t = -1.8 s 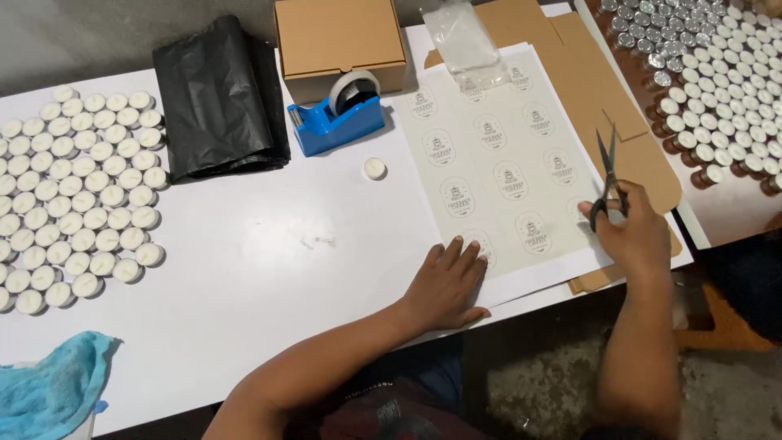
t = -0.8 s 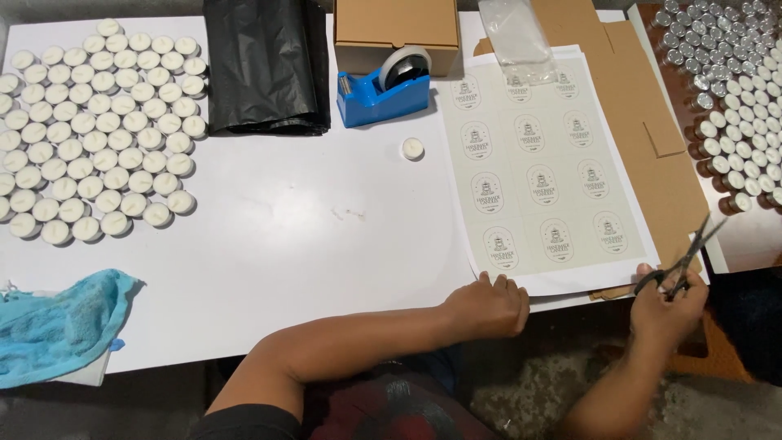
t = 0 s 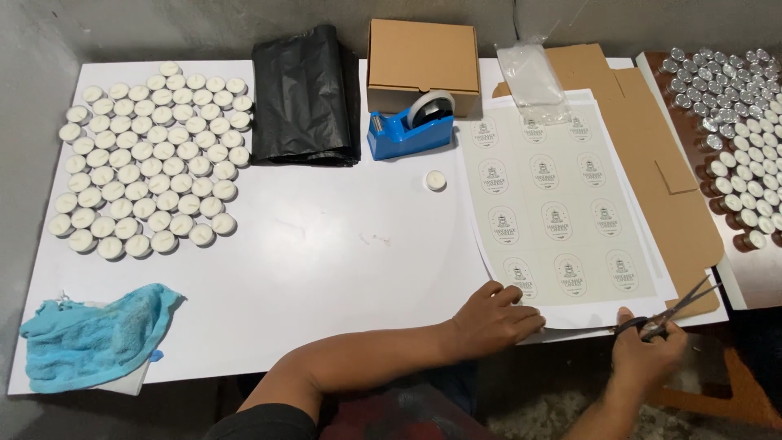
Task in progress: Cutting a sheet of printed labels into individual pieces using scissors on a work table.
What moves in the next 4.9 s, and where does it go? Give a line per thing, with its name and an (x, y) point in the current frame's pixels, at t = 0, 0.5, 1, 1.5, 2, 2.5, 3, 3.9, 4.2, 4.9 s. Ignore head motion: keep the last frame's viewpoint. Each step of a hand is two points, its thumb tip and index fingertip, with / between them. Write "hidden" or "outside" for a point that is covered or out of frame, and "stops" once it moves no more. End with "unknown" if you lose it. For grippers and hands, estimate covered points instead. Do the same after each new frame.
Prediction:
black-handled scissors: (670, 313) (677, 321) (700, 329) (733, 368) (734, 397) (625, 317) (543, 281) (519, 266) (527, 292) (429, 362)
sheet of printed labels: (552, 199) (554, 199) (564, 203) (588, 218) (617, 206) (464, 153) (392, 155) (393, 163) stops
left hand: (544, 320)/(528, 321) (528, 308)/(520, 284) (512, 273)/(493, 253) (544, 288)/(534, 261) (526, 280)/(528, 253) (370, 248)/(379, 222) (297, 257)/(303, 230) (308, 250)/(312, 223) (306, 248)/(308, 221) (335, 280)/(329, 249)
right hand: (623, 312)/(661, 326) (625, 309)/(661, 321) (648, 315)/(681, 320) (689, 342)/(721, 351) (679, 365)/(732, 344) (581, 306)/(596, 297) (502, 293)/(516, 268) (492, 288)/(519, 274) (494, 312)/(517, 293) (416, 389)/(417, 372)

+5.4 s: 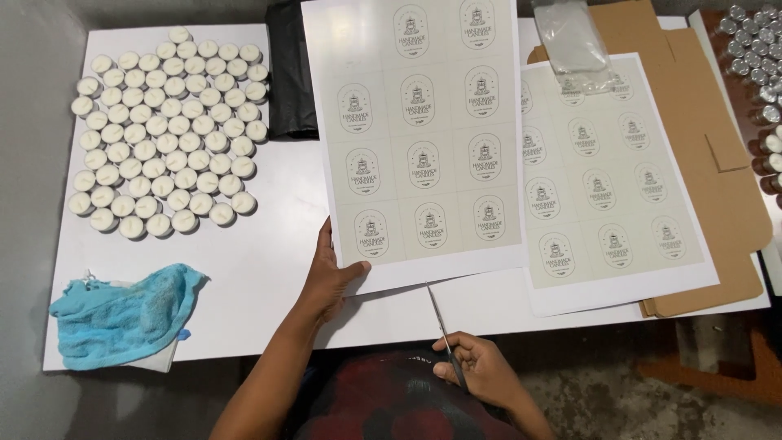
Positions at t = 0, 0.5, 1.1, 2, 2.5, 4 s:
black-handled scissors: (446, 342) (444, 336) (436, 331) (433, 319) (427, 319) (423, 316)
left hand: (369, 265)/(341, 212) (363, 272)/(359, 229) (395, 267)/(390, 270) (401, 266)/(403, 266) (404, 268)/(405, 268) (404, 270)/(400, 262)
right hand: (434, 369)/(434, 354) (434, 363)/(433, 352) (426, 356)/(425, 350) (420, 343)/(422, 339) (412, 344)/(416, 340) (408, 339)/(411, 336)

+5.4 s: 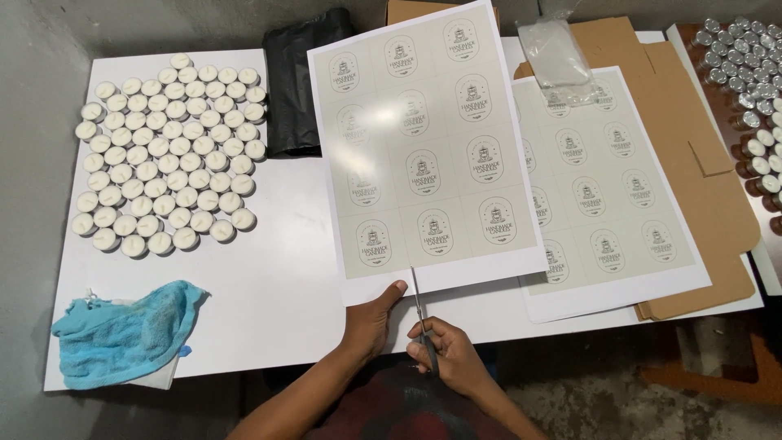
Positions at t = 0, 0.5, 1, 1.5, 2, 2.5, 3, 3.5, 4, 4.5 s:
left hand: (404, 282)/(396, 272) (404, 282)/(397, 273) (406, 282)/(401, 282) (405, 282)/(400, 277) (405, 281)/(398, 279) (406, 282)/(398, 282) (406, 280)/(397, 278) (406, 282)/(397, 281) (378, 240)/(372, 222) (377, 243)/(365, 220)
right hand: (409, 345)/(411, 342) (409, 345)/(412, 341) (409, 345)/(412, 344) (407, 345)/(414, 345) (407, 343)/(410, 337) (408, 339)/(413, 337) (408, 339)/(411, 332) (407, 337)/(412, 334) (412, 338)/(417, 334) (416, 336)/(415, 326)

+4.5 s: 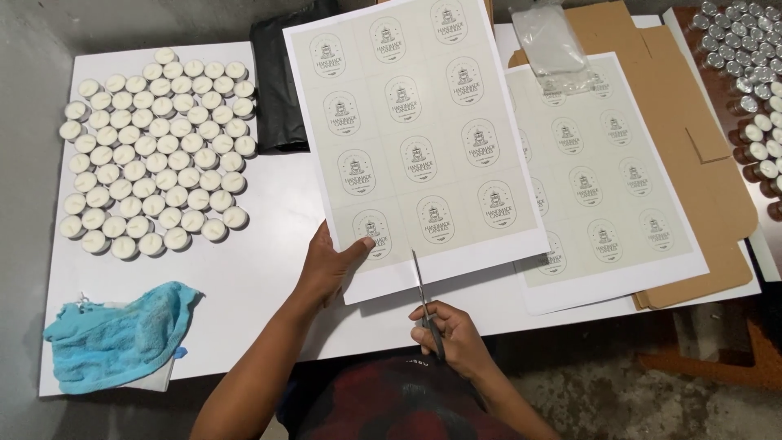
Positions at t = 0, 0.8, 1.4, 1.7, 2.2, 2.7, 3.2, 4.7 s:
left hand: (373, 239)/(360, 217) (372, 240)/(359, 218) (372, 240)/(358, 218) (372, 241)/(358, 218) (373, 242)/(358, 219) (373, 244)/(358, 221) (374, 244)/(359, 220) (363, 212)/(357, 191)

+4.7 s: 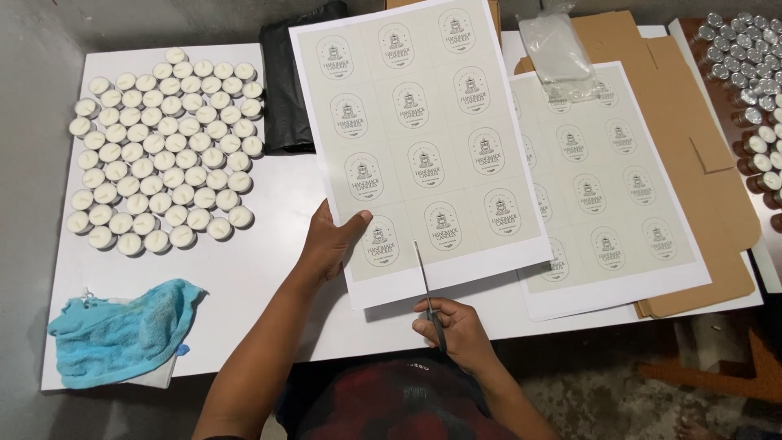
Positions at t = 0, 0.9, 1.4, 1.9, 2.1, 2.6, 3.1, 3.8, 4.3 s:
right hand: (414, 324)/(414, 314) (414, 317)/(421, 312) (412, 317)/(423, 318) (411, 318)/(419, 316) (411, 317)/(418, 315) (409, 318)/(418, 317) (414, 320)/(443, 312) (419, 316)/(439, 307) (415, 317)/(437, 310)

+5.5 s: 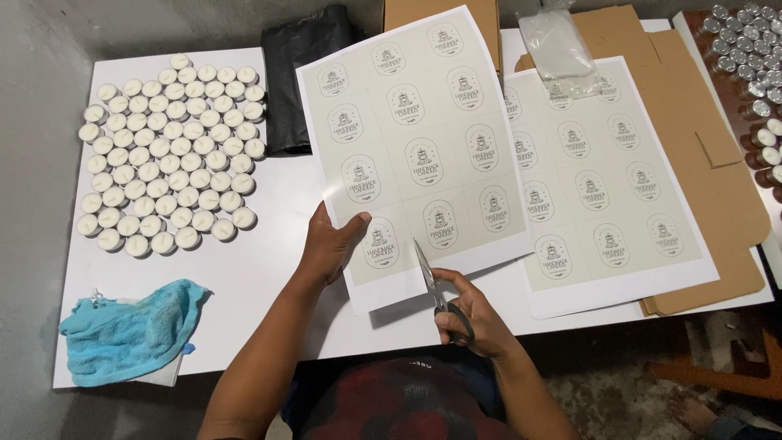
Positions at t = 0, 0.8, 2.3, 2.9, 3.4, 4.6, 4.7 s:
right hand: (434, 320)/(429, 280) (424, 303)/(420, 296) (418, 311)/(419, 298) (419, 312)/(419, 294) stops

